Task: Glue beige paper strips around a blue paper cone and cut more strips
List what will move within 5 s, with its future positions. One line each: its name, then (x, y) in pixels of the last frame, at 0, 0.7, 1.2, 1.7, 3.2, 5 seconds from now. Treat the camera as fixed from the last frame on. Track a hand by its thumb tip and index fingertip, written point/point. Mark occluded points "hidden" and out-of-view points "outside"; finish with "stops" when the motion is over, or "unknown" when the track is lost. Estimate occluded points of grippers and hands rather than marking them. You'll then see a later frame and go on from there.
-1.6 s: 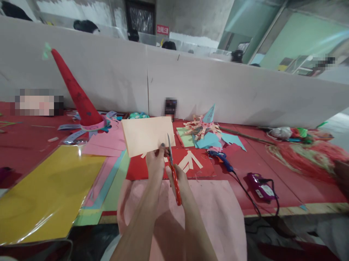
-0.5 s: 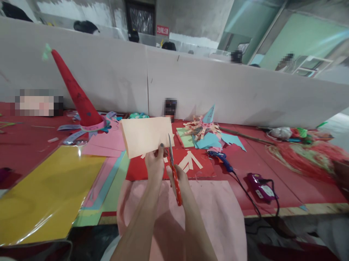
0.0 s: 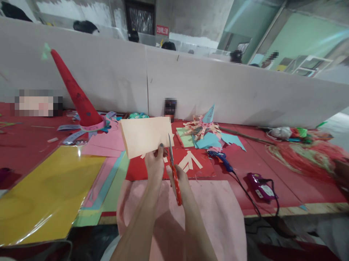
folded beige paper sheet: (147, 136) (147, 136) (147, 136) (147, 136) (159, 138) (175, 138)
scissors with red and yellow handles: (173, 168) (173, 168) (174, 169) (174, 168) (181, 164) hidden
left hand: (162, 143)/(166, 152) (162, 144)/(166, 152) (161, 144)/(165, 152) (161, 144)/(165, 152) (173, 147)/(174, 159) (185, 154)/(180, 163)
right hand: (166, 169)/(171, 174) (165, 168)/(171, 175) (165, 167)/(171, 175) (164, 169)/(172, 175) (174, 162)/(174, 171) unknown

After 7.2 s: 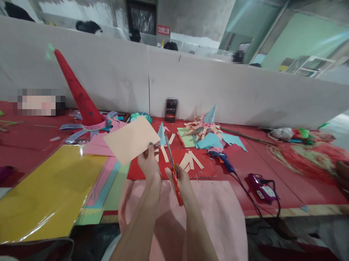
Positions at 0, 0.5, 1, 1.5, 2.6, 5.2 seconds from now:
folded beige paper sheet: (133, 139) (142, 135) (148, 135) (148, 136) (148, 136) (157, 140)
left hand: (151, 143)/(153, 143) (160, 143)/(162, 147) (166, 143)/(166, 149) (165, 143)/(166, 150) (165, 143)/(166, 150) (168, 153)/(168, 158)

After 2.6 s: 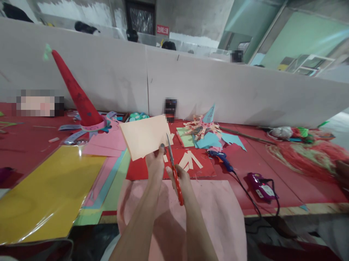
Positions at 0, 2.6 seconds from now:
folded beige paper sheet: (147, 136) (155, 140)
left hand: (163, 143)/(164, 150) (167, 153)/(166, 158)

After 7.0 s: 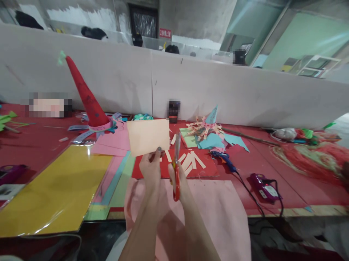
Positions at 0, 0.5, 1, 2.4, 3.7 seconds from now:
folded beige paper sheet: (149, 136) (135, 132) (150, 134) stops
scissors with red and yellow handles: (184, 168) (165, 171) (170, 169) stops
left hand: (159, 148)/(159, 149) (149, 141)/(151, 142) (161, 145)/(160, 147) stops

